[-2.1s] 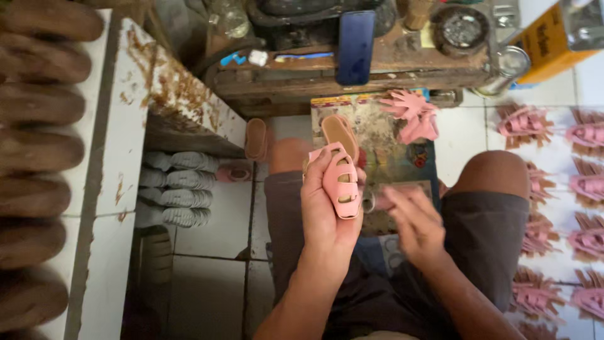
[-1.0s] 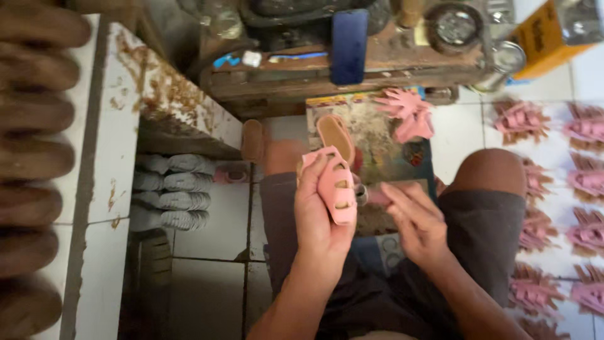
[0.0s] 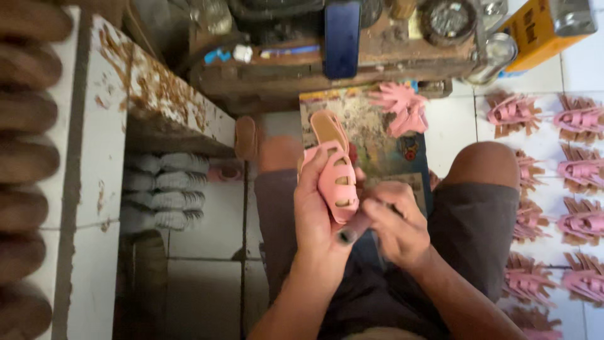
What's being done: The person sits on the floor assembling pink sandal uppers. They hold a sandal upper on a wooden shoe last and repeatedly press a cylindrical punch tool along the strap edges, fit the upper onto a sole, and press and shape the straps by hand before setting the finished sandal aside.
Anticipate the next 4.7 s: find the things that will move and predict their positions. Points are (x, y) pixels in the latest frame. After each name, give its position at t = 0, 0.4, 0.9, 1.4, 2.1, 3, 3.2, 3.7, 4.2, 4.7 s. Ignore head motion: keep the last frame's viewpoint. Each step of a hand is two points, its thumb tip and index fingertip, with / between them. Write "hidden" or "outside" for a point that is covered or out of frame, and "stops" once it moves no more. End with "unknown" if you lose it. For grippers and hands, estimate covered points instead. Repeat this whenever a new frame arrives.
pink sandal on wooden last: (336, 181) (331, 181) (327, 170) (337, 176) (337, 180) (286, 182) (285, 183) (287, 182) (309, 201) (315, 212)
dark red cylindrical punch tool: (357, 227) (360, 216) (373, 211) (371, 230) (384, 232) (376, 180) (356, 184) (341, 183) (370, 196) (397, 190)
left hand: (319, 148)/(329, 142) (318, 151)/(331, 149) (311, 138)/(323, 128) (325, 149)/(331, 135) (323, 148)/(332, 136) (274, 166)/(259, 148) (276, 164)/(261, 149) (283, 168)/(264, 151) (314, 194)/(291, 160) (315, 211)/(292, 173)
right hand: (373, 214)/(371, 200) (377, 208)/(376, 194) (388, 208)/(386, 185) (397, 212)/(396, 196) (398, 219)/(396, 201) (385, 196)/(380, 174) (366, 197)/(361, 176) (351, 195)/(340, 177) (376, 198)/(369, 177) (407, 197)/(406, 176)

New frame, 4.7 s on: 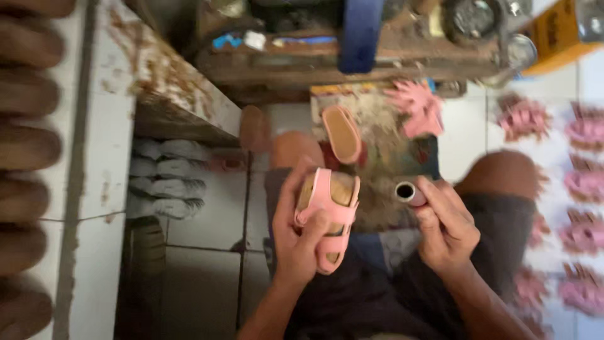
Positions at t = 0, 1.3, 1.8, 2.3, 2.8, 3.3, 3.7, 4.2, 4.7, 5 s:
pink sandal on wooden last: (330, 215) (344, 169) (336, 179) (214, 191) (223, 184) (231, 177) (226, 181) stops
dark red cylindrical punch tool: (413, 195) (379, 153) (475, 163) (448, 163) (431, 163) (419, 163) (396, 167) (381, 146) (385, 148) (388, 150)
left hand: (331, 215)/(308, 173) (328, 160)/(326, 127) (318, 174)/(318, 148) (232, 191)/(232, 186) (221, 176)/(217, 168) (227, 171)/(218, 159) (242, 173)/(225, 166) (248, 145)/(244, 135) (338, 137)/(327, 116) (302, 185)/(286, 199)
right hand: (424, 204)/(424, 182) (392, 166)/(394, 128) (477, 175)/(470, 172) (440, 154)/(438, 142) (406, 161)/(406, 150) (401, 167)/(402, 156) (394, 173)/(394, 162) (379, 151)/(380, 136) (385, 152)/(400, 126) (367, 136)/(370, 140)

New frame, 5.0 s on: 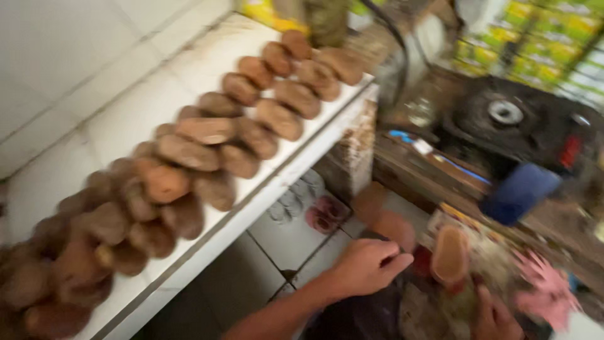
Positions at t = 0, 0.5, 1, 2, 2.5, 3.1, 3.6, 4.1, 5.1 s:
light brown wooden shoe last: (206, 129) (202, 122) (330, 280) (465, 318) (462, 317) (499, 306) outside outside (525, 335)
darker brown wooden shoe last: (187, 153) (187, 153) (195, 155) (433, 300) stops
tan sole with pink rim: (451, 253) (451, 253) (451, 253) (451, 253) (449, 262) (485, 290) (543, 331) (537, 332) hidden
pink strappy sandal upper: (547, 302) (547, 302) (547, 302) (547, 302) (547, 302) (547, 302) (547, 302) (547, 302) (523, 289)
left hand: (407, 260)/(384, 261) (214, 145)/(238, 112) (196, 179)/(230, 139) (435, 305)/(423, 293) (454, 260)/(470, 260) outside/(481, 296) outside/(517, 317) outside/(519, 323) outside
right hand: (476, 271)/(476, 277) (457, 265)/(456, 265) (343, 268)/(309, 264) (445, 324)/(482, 312) (441, 328)/(474, 320) outside/(517, 328) outside outside (531, 301)/(538, 299)

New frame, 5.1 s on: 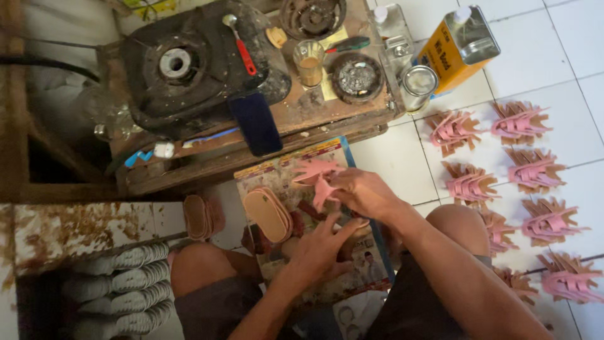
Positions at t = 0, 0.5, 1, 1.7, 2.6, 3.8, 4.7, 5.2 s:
light brown wooden shoe last: (347, 229) (340, 210) (344, 212) (351, 216) (358, 306) (319, 330) outside outside
tan sole with pink rim: hidden hidden hidden (345, 194) (344, 245) hidden hidden outside
pink strappy sandal upper: (325, 191) (321, 190) (406, 179) (520, 153) (399, 300) (304, 306) outside outside
pink strappy sandal upper: (317, 169) (317, 169) (341, 166) (322, 165) stops
left hand: (351, 269)/(361, 221) (332, 249)/(347, 209) (352, 234)/(369, 201) (364, 245)/(358, 192) outside/(322, 269) (312, 314)/(327, 278) outside/(329, 322) outside
right hand: (333, 198)/(335, 190) (326, 194)/(334, 197) (415, 146)/(410, 147) (542, 165)/(546, 177) (377, 330)/(401, 302) outside outside/(364, 327) outside

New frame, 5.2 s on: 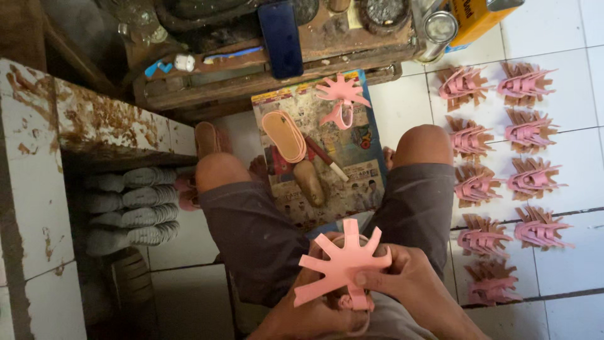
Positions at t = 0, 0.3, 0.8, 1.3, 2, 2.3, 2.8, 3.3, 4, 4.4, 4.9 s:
light brown wooden shoe last: (342, 288) (347, 309) (350, 296) (350, 296) (345, 294) (346, 293) (348, 292) (349, 294) (339, 328) (335, 332) (325, 335)
tan sole with pink rim: (340, 242) (348, 263) (348, 282) (351, 284) (346, 279) (347, 279) (349, 280) (350, 281) (327, 291) (321, 298) (318, 302)
pink strappy sandal upper: (345, 263) (348, 288) (348, 311) (349, 307) (346, 300) (346, 302) (348, 302) (349, 305) (325, 319) (319, 325) (310, 329)
left hand: (347, 303)/(295, 264) (291, 329)/(296, 277) outside/(297, 299) (333, 308)/(336, 285) (340, 313)/(338, 289) (345, 319)/(341, 288) (347, 321)/(345, 288) (347, 315)/(346, 285) (323, 339)/(306, 291) outside/(300, 297) outside/(305, 295)
right hand: (360, 276)/(358, 269) (364, 305)/(363, 290) (362, 321)/(351, 283) (357, 327)/(349, 294) (357, 318)/(347, 291) (358, 320)/(345, 291) (362, 322)/(341, 285) (361, 323)/(346, 287) (362, 323)/(353, 314) (367, 321)/(362, 327) (351, 319)/(348, 327)

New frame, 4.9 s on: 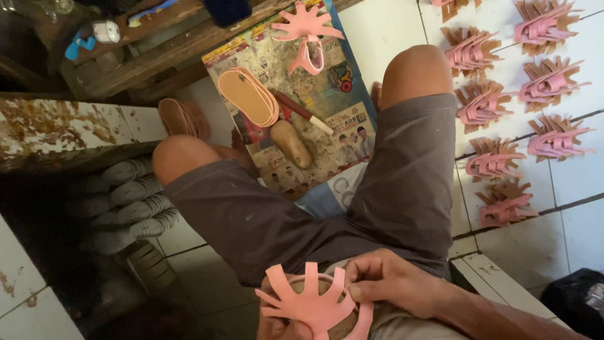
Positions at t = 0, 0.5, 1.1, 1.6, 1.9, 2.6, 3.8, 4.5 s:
light brown wooden shoe last: (326, 310) (309, 321) (359, 277) (381, 305) (378, 297) (366, 297) (379, 295) (386, 326)
tan sole with pink rim: (313, 278) (307, 305) (361, 260) (389, 260) (387, 243) (376, 241) (379, 255) hidden
pink strappy sandal upper: (309, 307) (304, 328) (353, 286) (390, 289) (384, 278) (370, 279) (387, 278) (406, 316)
left hand: (312, 320)/(299, 272) (309, 329)/(307, 286) (349, 294)/(353, 263) (357, 294)/(354, 288) (346, 279)/(351, 284) (335, 278)/(347, 276) (351, 274)/(357, 275) (367, 330)/(407, 298)
right hand: (350, 290)/(349, 297) (356, 323)/(307, 279) (368, 307)/(347, 259) (408, 292)/(373, 261) (398, 283)/(367, 249) (389, 283)/(357, 248) (406, 279)/(372, 257) (446, 327)/(407, 327)

